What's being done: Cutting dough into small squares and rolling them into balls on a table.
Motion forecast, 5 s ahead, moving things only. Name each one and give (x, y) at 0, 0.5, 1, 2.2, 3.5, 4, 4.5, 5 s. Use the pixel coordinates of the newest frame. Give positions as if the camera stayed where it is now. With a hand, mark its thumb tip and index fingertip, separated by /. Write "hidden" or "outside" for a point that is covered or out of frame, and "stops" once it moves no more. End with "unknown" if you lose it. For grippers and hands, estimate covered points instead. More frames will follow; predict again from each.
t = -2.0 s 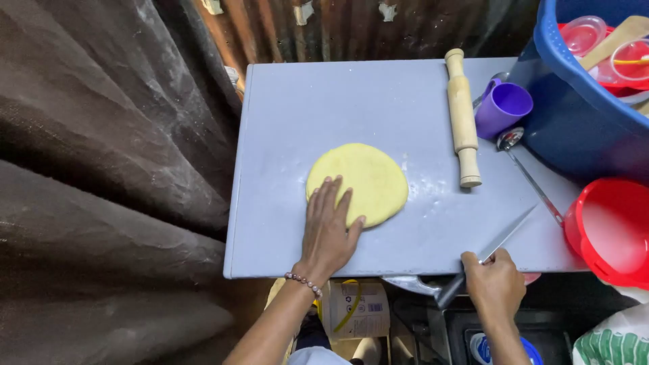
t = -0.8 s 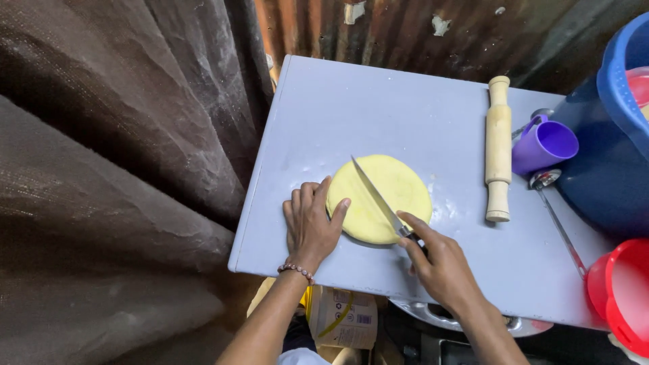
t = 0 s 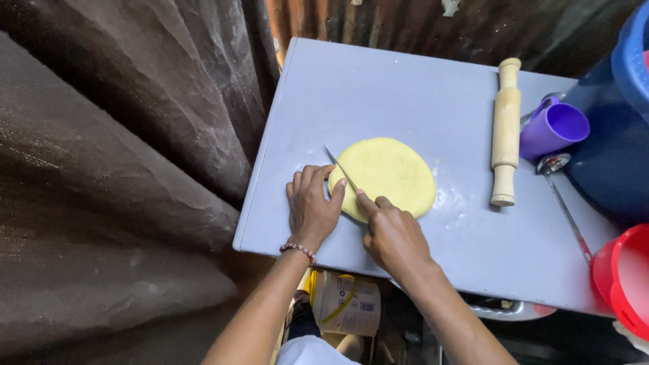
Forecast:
black-handled kitchen knife: (355, 190) (396, 264) (386, 190) (402, 229) (404, 179) (404, 183) (392, 174) (419, 212)
left hand: (344, 181)/(333, 168) (339, 183)/(335, 160) (344, 165)/(343, 150) (346, 164)/(344, 152) (366, 151)/(365, 141) stops
right hand: (377, 228)/(361, 197) (422, 313)/(409, 275) (409, 228)/(394, 194) (427, 267)/(408, 231) (428, 211)/(414, 184) (425, 214)/(414, 185) (408, 192)/(398, 176) (440, 241)/(425, 215)

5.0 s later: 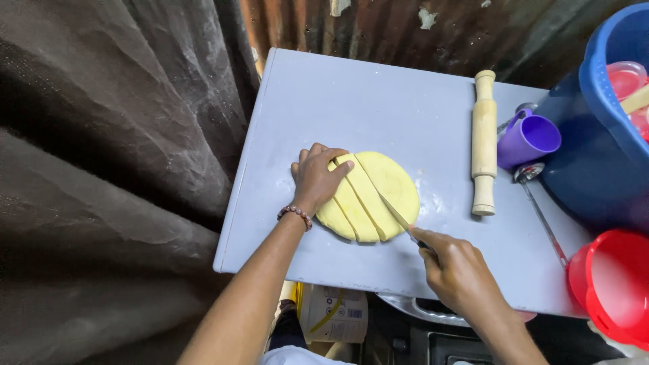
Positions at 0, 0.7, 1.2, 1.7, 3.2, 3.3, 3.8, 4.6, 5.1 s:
black-handled kitchen knife: (405, 224) (478, 242) (410, 198) (411, 198) (485, 315) (493, 308) (465, 259) (501, 296) (447, 294)
tapered yellow dough strip: (336, 219) (336, 219) (336, 219) (336, 219) (336, 219) (336, 219) (331, 212) (440, 272) (442, 270)
left hand: (350, 162)/(348, 156) (367, 157)/(362, 156) (369, 158)/(362, 156) (369, 156)/(363, 157) (369, 158)/(360, 144) (372, 164)/(356, 142) (323, 208)/(319, 187) (423, 278)/(427, 252) (435, 281)/(433, 255)
right hand: (426, 253)/(410, 227) (502, 293)/(492, 251) (435, 232)/(421, 200) (431, 229)/(417, 198) (501, 353)/(494, 319) (508, 358)/(505, 320) (473, 300)/(478, 273) (496, 327)/(500, 303) (449, 349)/(456, 311)

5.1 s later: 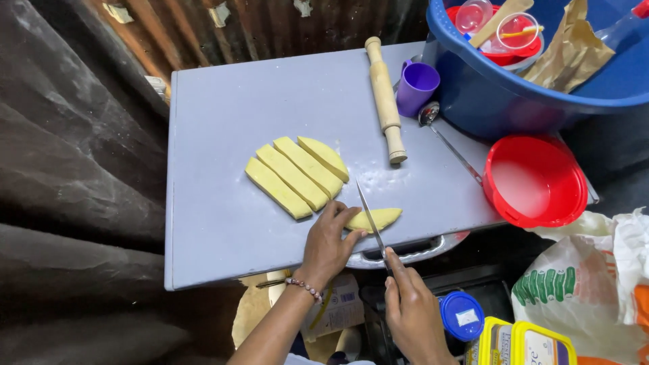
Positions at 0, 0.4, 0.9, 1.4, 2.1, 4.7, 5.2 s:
black-handled kitchen knife: (377, 236) (375, 236) (378, 253) (396, 227) (387, 226) outside outside
small yellow dough chunk: hidden hidden (345, 223) (320, 228) (320, 228) hidden hidden
small yellow dough piece: hidden hidden (379, 218) (381, 216) (378, 224) outside outside
left hand: (366, 230)/(359, 208) (365, 224)/(358, 206) (350, 228)/(344, 211) (386, 225)/(379, 203) (382, 232)/(377, 225) unknown
right hand: (390, 283)/(388, 248) (384, 289)/(386, 251) (390, 298)/(390, 267) (405, 274)/(405, 243) (397, 260)/(396, 234) outside outside

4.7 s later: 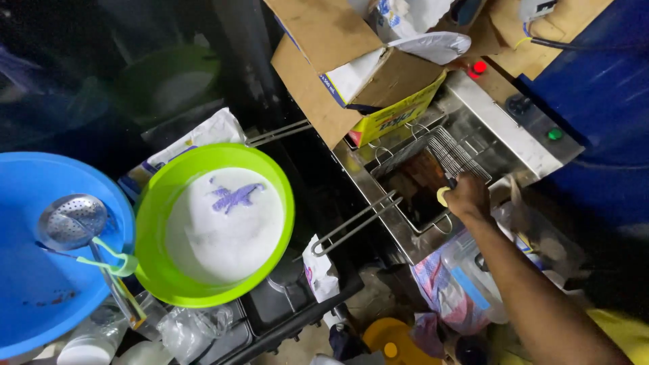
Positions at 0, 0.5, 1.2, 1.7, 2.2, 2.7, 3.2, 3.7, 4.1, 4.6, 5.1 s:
black-handled kitchen knife: (448, 178) (453, 182) (501, 187) (542, 108) (513, 89) (518, 89) (515, 87) (527, 93) (477, 181) (293, 246) (149, 360)
small yellow dough chunk: hidden hidden (301, 269) (350, 254) (330, 267) (325, 271) (323, 272) (329, 266) (335, 255) (295, 277) outside
small yellow dough piece: (443, 196) (444, 201) (424, 206) (424, 206) (424, 206) (424, 206) (424, 206) (424, 206) (424, 206) (424, 206) hidden
right hand: (449, 192)/(453, 188) (454, 197)/(450, 201) (481, 216)/(480, 216) (533, 137)/(535, 135) (521, 108)/(518, 94) (513, 105)/(522, 101) (506, 107)/(523, 108) (514, 99)/(523, 115) (453, 195)/(457, 210) (292, 280)/(308, 261) outside

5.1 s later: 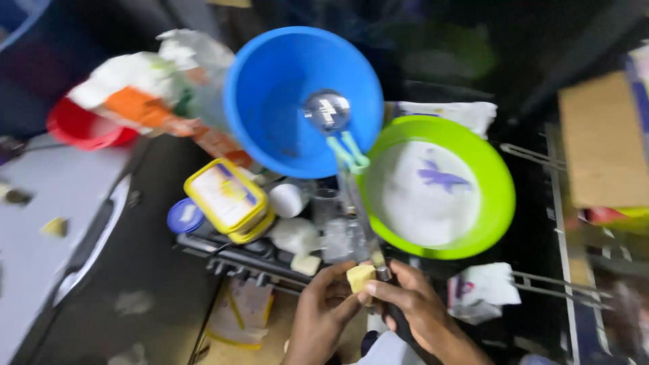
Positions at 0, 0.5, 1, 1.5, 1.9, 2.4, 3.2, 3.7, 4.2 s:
black-handled kitchen knife: (371, 246) (192, 228) (89, 135) (42, 135) outside outside (13, 305) outside outside
small yellow dough chunk: (361, 278) (193, 262) (111, 155) (82, 156) stops
left hand: (367, 296)/(356, 267) (175, 275)/(162, 252) outside outside outside outside outside outside outside
right hand: (367, 287)/(360, 275) (188, 262)/(194, 255) (101, 157)/(109, 150) (61, 157)/(57, 150) outside (6, 310)/outside (50, 304)/(21, 299) (23, 289)/(13, 274) (32, 289)/(16, 276)

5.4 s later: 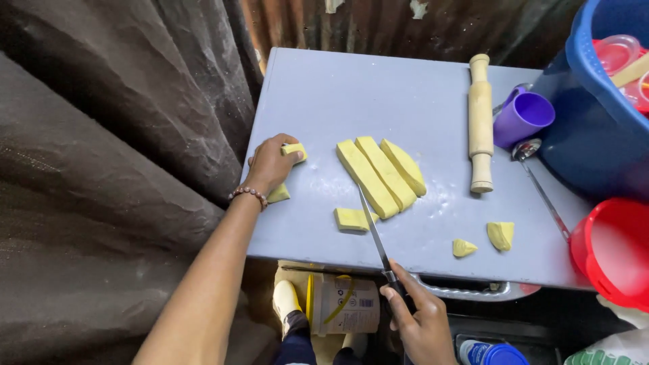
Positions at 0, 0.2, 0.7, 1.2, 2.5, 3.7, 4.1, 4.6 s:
black-handled kitchen knife: (381, 251) (385, 250) (368, 244) (374, 263) (436, 264) (501, 294) (469, 284) (362, 256)
yellow dough cube: (294, 152) (295, 151) (296, 138) stops
long yellow dough strip: (367, 179) (367, 179) (367, 179) (367, 179) (367, 179) (370, 179) (379, 191) (357, 230)
left hand: (300, 154)/(296, 145) (301, 162)/(298, 146) (345, 242)/(340, 218) (353, 238)/(345, 217) (354, 193)/(346, 177) (357, 151)/(335, 120) (359, 173)/(351, 165) (330, 244)/(324, 216)
right hand: (386, 293)/(390, 261) (386, 288)/(392, 258) (380, 288)/(379, 255) (389, 305)/(384, 275) (433, 303)/(447, 279) (493, 337)/(509, 315) (464, 329)/(477, 306) (375, 295)/(374, 261)

